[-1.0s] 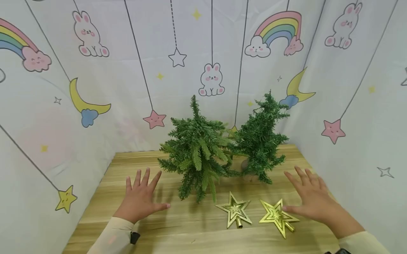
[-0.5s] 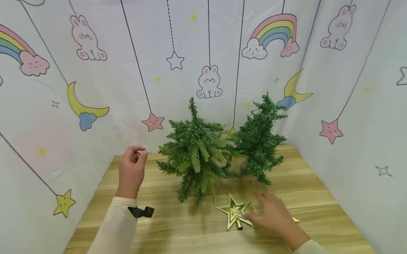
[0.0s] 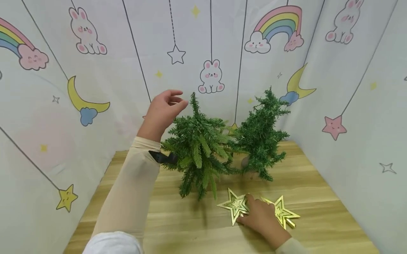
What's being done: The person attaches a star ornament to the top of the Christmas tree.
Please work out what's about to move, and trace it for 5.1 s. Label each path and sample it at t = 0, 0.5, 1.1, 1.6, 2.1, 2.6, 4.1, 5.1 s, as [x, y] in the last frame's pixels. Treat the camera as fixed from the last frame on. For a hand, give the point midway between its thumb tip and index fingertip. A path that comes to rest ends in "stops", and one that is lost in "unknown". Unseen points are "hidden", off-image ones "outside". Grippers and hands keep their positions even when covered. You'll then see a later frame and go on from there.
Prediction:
gold star tree topper: [235, 206] [235, 204] [236, 202] [233, 99] [202, 70] [197, 79] stops
left hand: [182, 98] [195, 107] [198, 108] [197, 110] [198, 115] [199, 115] [195, 118] [206, 131]
right hand: [236, 205] [242, 198] [244, 205] [240, 112] [209, 83] [204, 91] [229, 100] [294, 210]

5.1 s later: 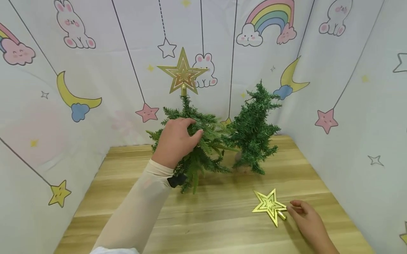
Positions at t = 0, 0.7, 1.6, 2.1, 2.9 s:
gold star tree topper: [270, 205] [268, 203] [272, 197] [309, 99] [261, 68]
left hand: [196, 126] [245, 112] [249, 108] [249, 111] [252, 114]
right hand: [284, 202] [273, 198] [276, 199] [304, 112] [262, 77]

